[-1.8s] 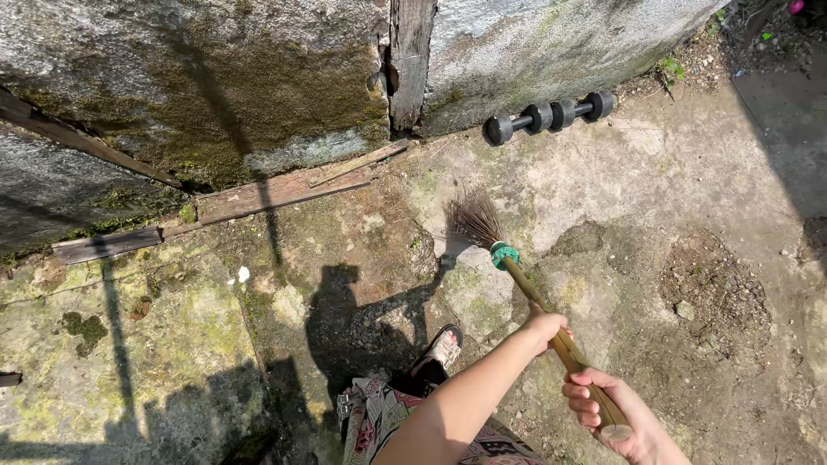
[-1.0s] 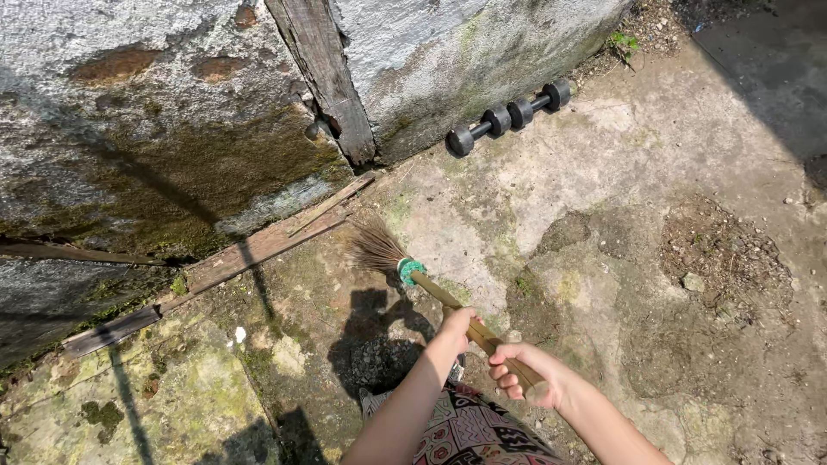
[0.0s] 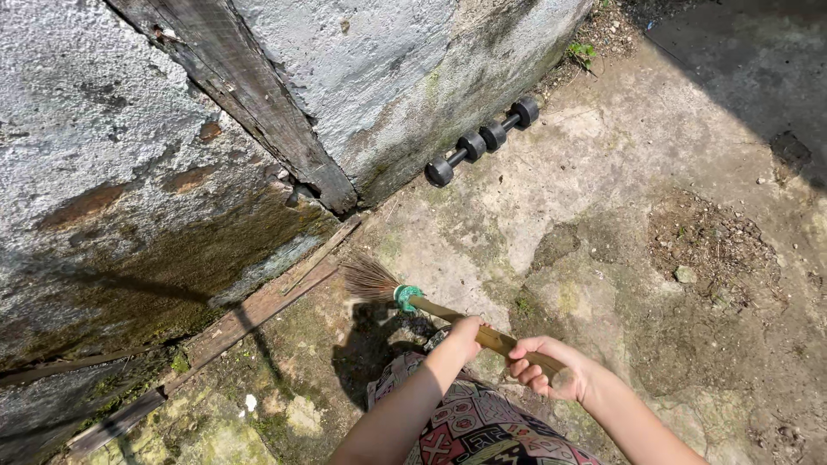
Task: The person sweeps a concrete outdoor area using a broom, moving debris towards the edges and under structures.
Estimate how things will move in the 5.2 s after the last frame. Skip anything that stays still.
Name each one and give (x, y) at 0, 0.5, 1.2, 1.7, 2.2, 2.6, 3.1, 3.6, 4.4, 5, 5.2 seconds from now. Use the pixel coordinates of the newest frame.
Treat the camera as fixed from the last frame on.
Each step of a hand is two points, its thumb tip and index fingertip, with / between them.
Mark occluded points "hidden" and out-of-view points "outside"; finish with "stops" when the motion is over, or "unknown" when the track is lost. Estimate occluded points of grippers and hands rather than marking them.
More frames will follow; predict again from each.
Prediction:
stick broom with wooden handle and green collar: (439, 311) (575, 279) outside outside outside outside (671, 384) outside outside outside outside
left hand: (484, 318)/(484, 320) (581, 326)/(571, 313) outside outside outside outside (620, 418)/(614, 384) outside outside outside outside
right hand: (518, 353)/(524, 357) (570, 378)/(572, 386) outside outside outside outside (643, 459)/(634, 463) outside outside outside outside

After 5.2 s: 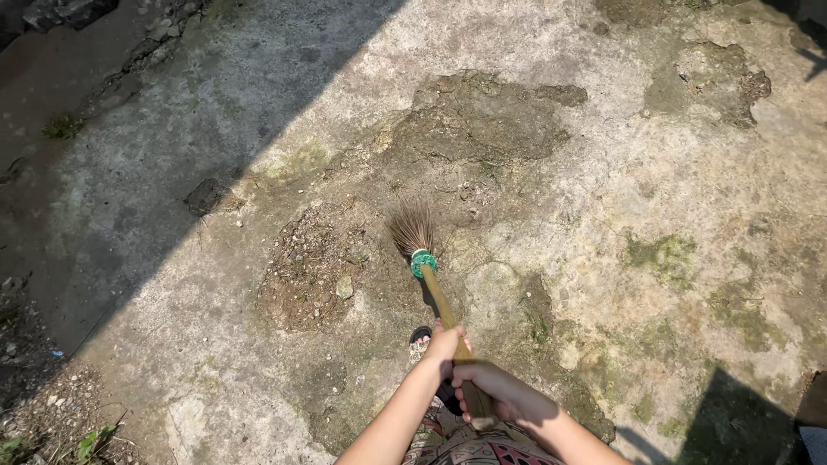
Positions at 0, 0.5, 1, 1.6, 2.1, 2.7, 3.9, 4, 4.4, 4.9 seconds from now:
stick broom with wooden handle and green collar: (439, 300) (479, 237) (426, 197) (436, 93) (322, 137) (319, 67) outside outside (145, 38) outside
left hand: (465, 327)/(453, 317) (507, 272)/(487, 263) (445, 224)/(444, 225) (478, 119)/(456, 122) (361, 157)/(352, 164) (362, 87)/(351, 98) (296, 2)/(293, 15) (290, 3)/(291, 10) (201, 54)/(198, 69) outside
right hand: (456, 380)/(460, 382) (486, 303)/(488, 310) (434, 238)/(437, 246) (472, 136)/(476, 139) (348, 155)/(352, 156) (334, 88)/(338, 91) outside outside (155, 8)/(160, 11) outside

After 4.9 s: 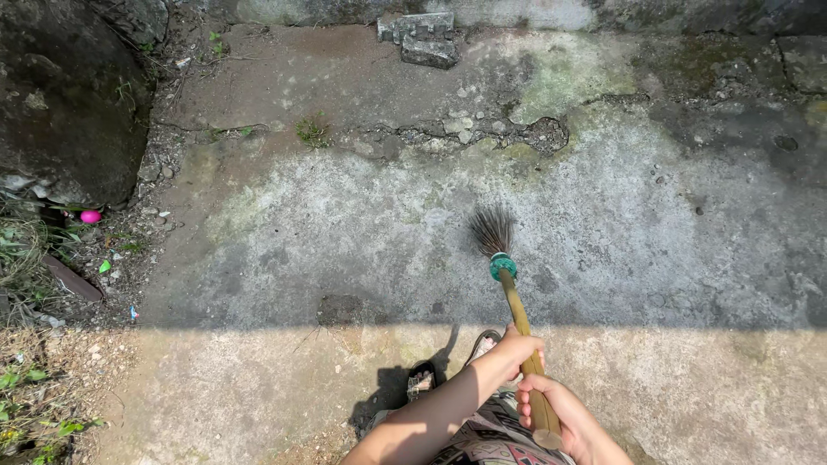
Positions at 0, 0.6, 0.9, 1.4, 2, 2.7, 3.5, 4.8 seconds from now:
stick broom with wooden handle and green collar: (516, 306) (437, 247) (469, 214) (511, 162) (373, 131) (389, 124) (449, 54) (298, 202)
left hand: (541, 346)/(524, 330) (474, 270)/(453, 271) (505, 242)/(481, 241) (515, 198)/(512, 199) (417, 158)/(408, 163) (410, 153)/(409, 156) (453, 95)/(454, 100) (313, 193)/(319, 186)
right hand: (521, 379)/(525, 388) (502, 289)/(507, 290) (530, 261)/(532, 263) (491, 199)/(492, 204) (418, 152)/(423, 154) (397, 149)/(399, 153) (440, 74)/(441, 76) (310, 69)/(312, 91)

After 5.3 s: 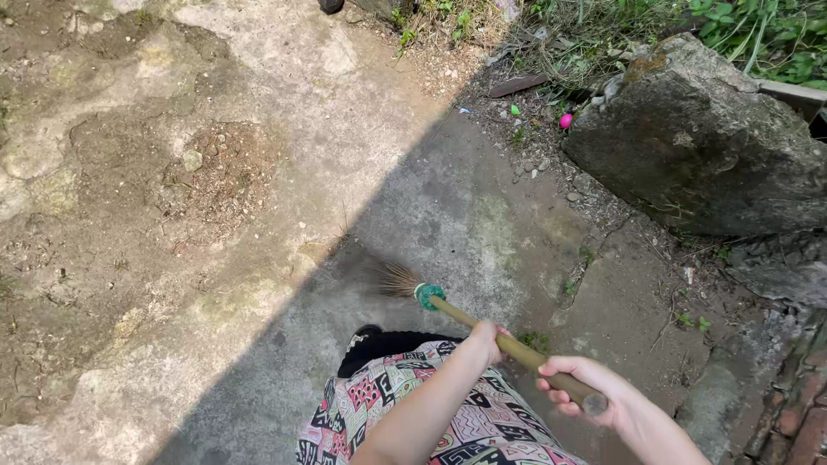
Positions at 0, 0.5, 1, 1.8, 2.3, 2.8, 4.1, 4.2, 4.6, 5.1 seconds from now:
stick broom with wooden handle and green collar: (464, 318) (509, 293) (524, 334) (349, 275) (438, 167) (264, 134) (175, 3) (152, 3) outside outside
left hand: (497, 326)/(498, 327) (554, 300)/(554, 310) (558, 325)/(563, 329) (394, 261)/(396, 264) (480, 178)/(480, 183) (327, 145)/(326, 152) (240, 38)/(240, 37) (217, 38)/(217, 37) (338, 17)/(341, 20) outside
right hand: (545, 370)/(546, 375) (651, 392)/(625, 374) (640, 363)/(632, 378) (466, 280)/(453, 279) (476, 190)/(486, 198) (358, 117)/(361, 131) outside outside outside outside

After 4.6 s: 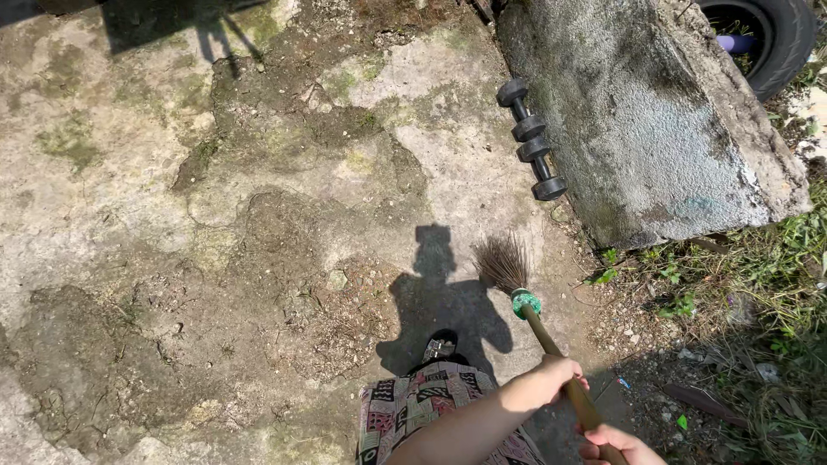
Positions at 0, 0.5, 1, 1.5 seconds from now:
stick broom with wooden handle and green collar: (544, 338) (449, 232) (481, 203) (547, 250)
left hand: (577, 371)/(577, 373) (489, 263)/(479, 259) (501, 233)/(499, 231) (576, 295)/(563, 283)
right hand: (586, 427)/(581, 426) (516, 326)/(507, 320) (501, 253)/(499, 255) (577, 356)/(571, 355)

